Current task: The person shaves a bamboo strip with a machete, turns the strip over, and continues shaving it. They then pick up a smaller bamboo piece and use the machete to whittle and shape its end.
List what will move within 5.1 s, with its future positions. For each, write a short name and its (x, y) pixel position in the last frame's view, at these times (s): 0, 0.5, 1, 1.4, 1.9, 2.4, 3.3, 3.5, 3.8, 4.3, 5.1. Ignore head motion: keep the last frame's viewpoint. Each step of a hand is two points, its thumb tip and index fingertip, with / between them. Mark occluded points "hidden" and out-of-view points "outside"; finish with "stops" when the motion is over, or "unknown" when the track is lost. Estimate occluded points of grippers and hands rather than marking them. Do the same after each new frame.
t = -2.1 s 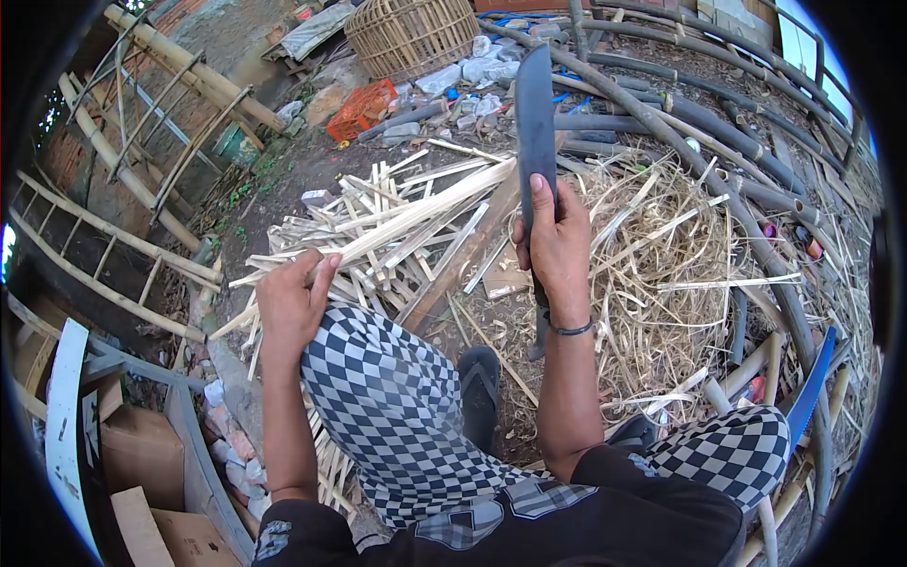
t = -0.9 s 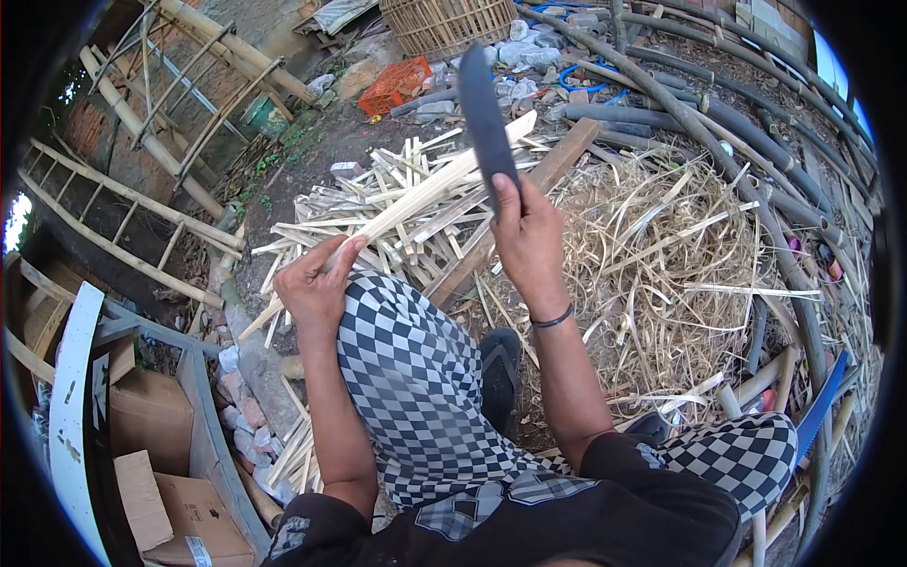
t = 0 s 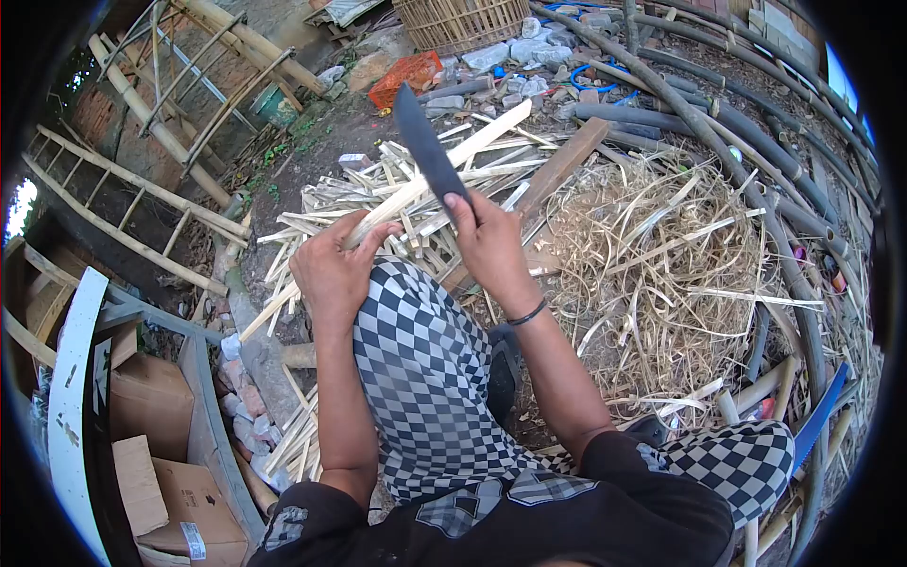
machete: (442, 176) (460, 163) (580, 235) (549, 206) (566, 138) (598, 154) (606, 160) (608, 162) (608, 165) (610, 164) (614, 158)
flat bamboo strip: (385, 211) (382, 187) (354, 167) (361, 168) (396, 178) (455, 197) (462, 198) stops
left hand: (385, 223)/(357, 212) (380, 215)/(363, 210) (353, 195)/(358, 194) (352, 195)/(364, 210) (368, 204)/(368, 212) (406, 224)/(397, 217) (408, 224)/(401, 213) (408, 226)/(402, 214) stops
right hand: (458, 187)/(458, 193) (460, 185)/(452, 189) (590, 219)/(580, 214) (540, 206)/(538, 202) (557, 153)/(532, 147) (544, 149)/(547, 148) (560, 152)/(552, 146) (565, 150)/(555, 149) (574, 145)/(560, 154) (572, 145)/(560, 151) (570, 149)/(558, 146)

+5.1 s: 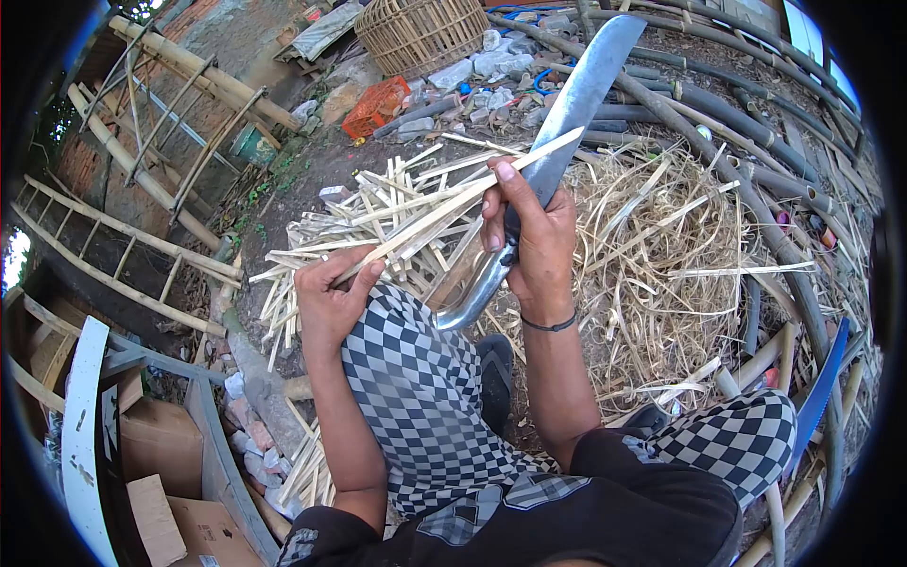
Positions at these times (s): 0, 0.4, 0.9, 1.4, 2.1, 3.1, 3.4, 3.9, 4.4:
machete: (548, 163) (559, 144) (541, 103) (566, 127) (513, 163) (528, 176) (528, 176) (524, 174) (519, 177)
flat bamboo strip: (419, 224) (432, 211) (526, 201) (510, 202) (502, 250) (511, 260) (514, 259) (517, 260) (521, 254)
left hand: (379, 256)/(369, 242) (384, 238)/(378, 227) (529, 164)/(529, 144) (504, 172)/(514, 161) (515, 229)/(532, 215) (530, 238)/(545, 228) (530, 239)/(547, 231) (533, 235)/(548, 227) (535, 232)/(550, 224)
right hand: (503, 163)/(494, 162) (512, 161)/(496, 154) (528, 168)/(530, 180) (555, 171)/(547, 150) (521, 222)/(521, 202) (534, 235)/(538, 212) stops

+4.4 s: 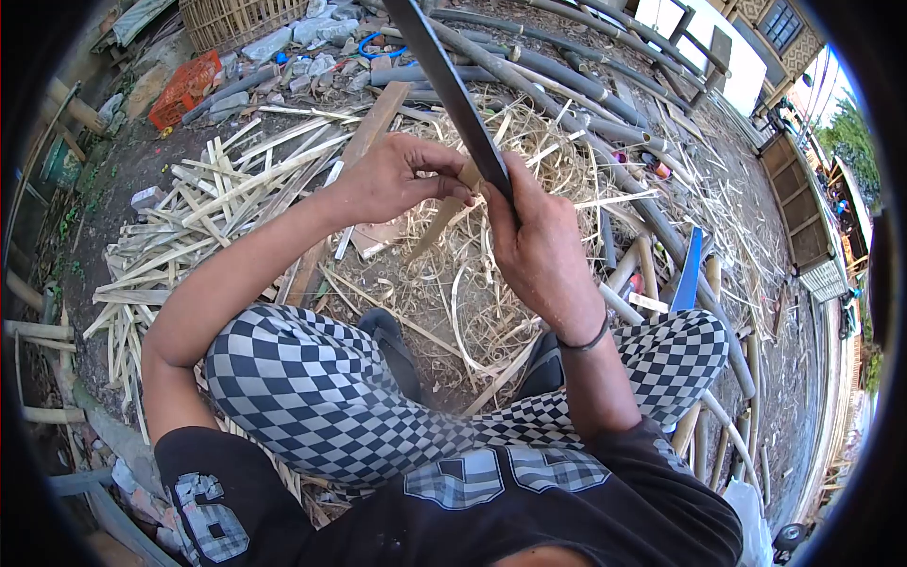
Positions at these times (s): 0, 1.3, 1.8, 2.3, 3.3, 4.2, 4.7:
machete: (468, 125) (475, 124) (446, 136) (441, 152) (415, 158) (408, 205) (391, 206)
flat bamboo strip: (444, 215) (454, 209) (452, 205) (444, 206) (430, 206) (428, 194) (419, 179)
left hand: (460, 189)/(476, 178) (441, 205)/(447, 180) (499, 154)/(492, 122) (470, 173)/(474, 128) (465, 138)/(455, 131) (441, 138)/(433, 137) (416, 131)/(419, 146)
right hand: (491, 198)/(492, 163) (502, 188)/(513, 179) (488, 197)/(491, 176) (475, 200)/(482, 191) (451, 200)/(458, 190) (435, 230)/(439, 227) (422, 251)/(423, 235)

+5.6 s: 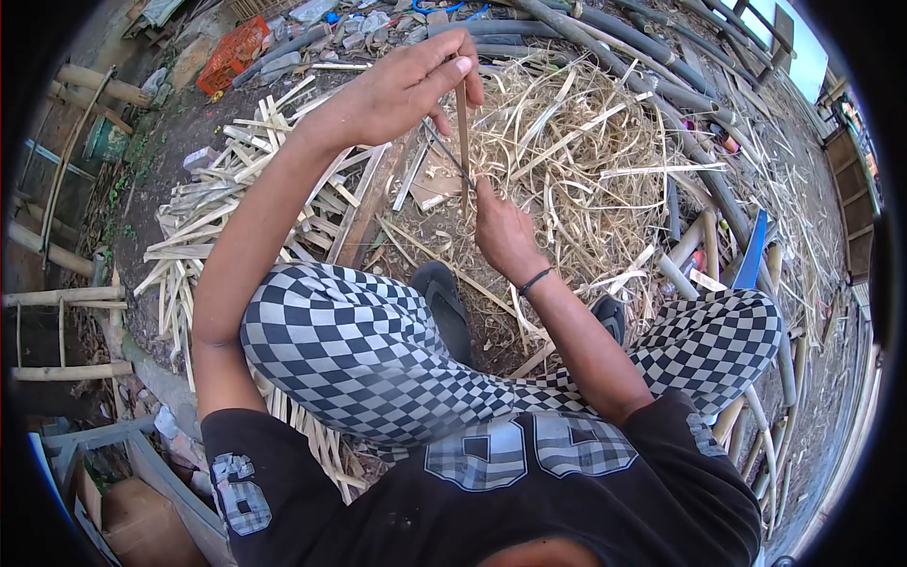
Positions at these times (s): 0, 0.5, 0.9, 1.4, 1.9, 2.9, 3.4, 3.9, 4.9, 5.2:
machete: (456, 163) (456, 170) (452, 167) (466, 150) (480, 143) (474, 230) (586, 185) (565, 53) (498, 42) (500, 42)
flat bamboo strip: (463, 149) (459, 145) (461, 145) (469, 143) (470, 158) (451, 145) (451, 140) (475, 151) (489, 168) (489, 170)
left hand: (469, 55)/(473, 73) (471, 44)/(471, 62) (485, 44)/(479, 60) (515, 39)/(501, 56) (523, 46)/(521, 55) (497, 40)/(487, 53) (457, 66)/(447, 57) (471, 101)/(478, 94) (493, 111)/(496, 109) (492, 114)/(498, 111)
right hand: (488, 205)/(485, 190) (484, 204)/(486, 195) (487, 203)/(488, 195) (496, 186)/(497, 177) (497, 178)/(502, 172) (496, 240)/(498, 234) (626, 205)/(617, 196) (562, 106)/(557, 92) (517, 116)/(518, 82) (519, 116)/(524, 79)

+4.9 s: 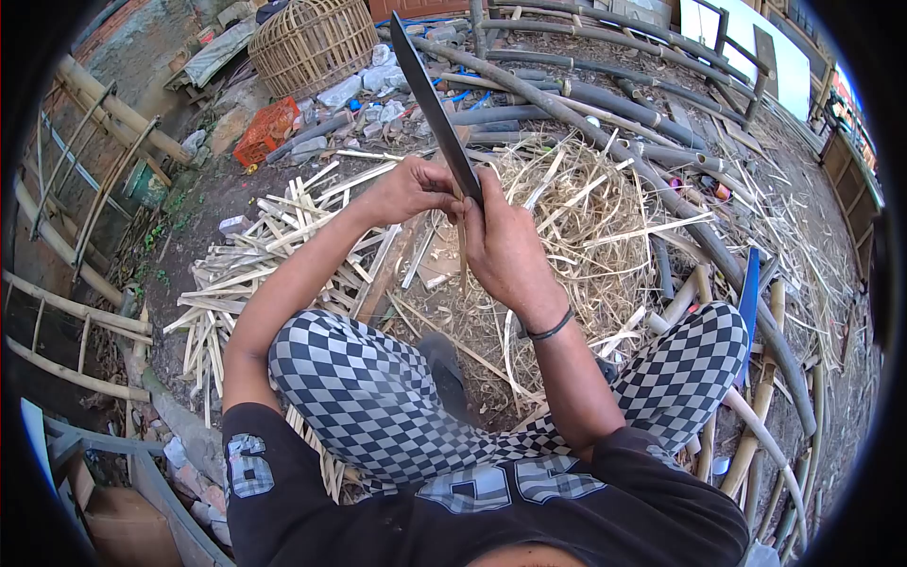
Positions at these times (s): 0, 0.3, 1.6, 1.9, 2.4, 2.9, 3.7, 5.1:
left hand: (462, 199)/(466, 198) (462, 202)/(468, 199) (465, 195)/(474, 194) (466, 197)/(477, 193) (473, 204)/(481, 201) (475, 205)/(484, 202) (477, 203)/(491, 200) (491, 204)/(497, 202)
right hand: (469, 202)/(471, 177) (469, 202)/(474, 174) (474, 201)/(475, 186) (475, 202)/(477, 184) (487, 199)/(487, 172) (486, 203)/(486, 183) (493, 194)/(499, 183) (500, 202)/(504, 190)

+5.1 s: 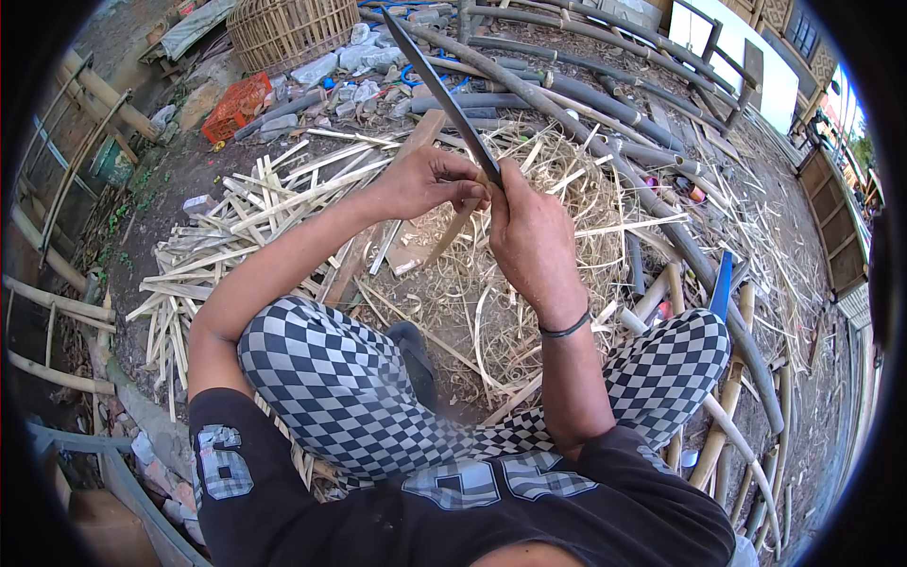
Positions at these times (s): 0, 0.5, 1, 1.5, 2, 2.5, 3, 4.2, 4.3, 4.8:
machete: (466, 129) (466, 133) (467, 127) (459, 130) (455, 126) (458, 129) (514, 127) (458, 200) stops
flat bamboo strip: (456, 224) (459, 232) (455, 229) (461, 230) (462, 227) (457, 226) (450, 219) (447, 259) (445, 258) (454, 260)
left hand: (482, 191)/(486, 190) (489, 191)/(498, 195) (491, 182)/(501, 187) (487, 183)/(497, 188) (484, 178)/(496, 180) (484, 174)/(489, 184) (478, 176)/(488, 170) (450, 254)/(454, 261) (448, 254)/(452, 261) (462, 255)/(463, 260)
right hand: (495, 190)/(500, 178) (505, 191)/(507, 184) (499, 188)/(507, 177) (492, 185)/(503, 176) (498, 180)/(498, 169) (498, 181)/(496, 158) (515, 168)/(517, 159) (480, 265)/(485, 247) (479, 266)/(485, 247) (482, 266)/(491, 243)

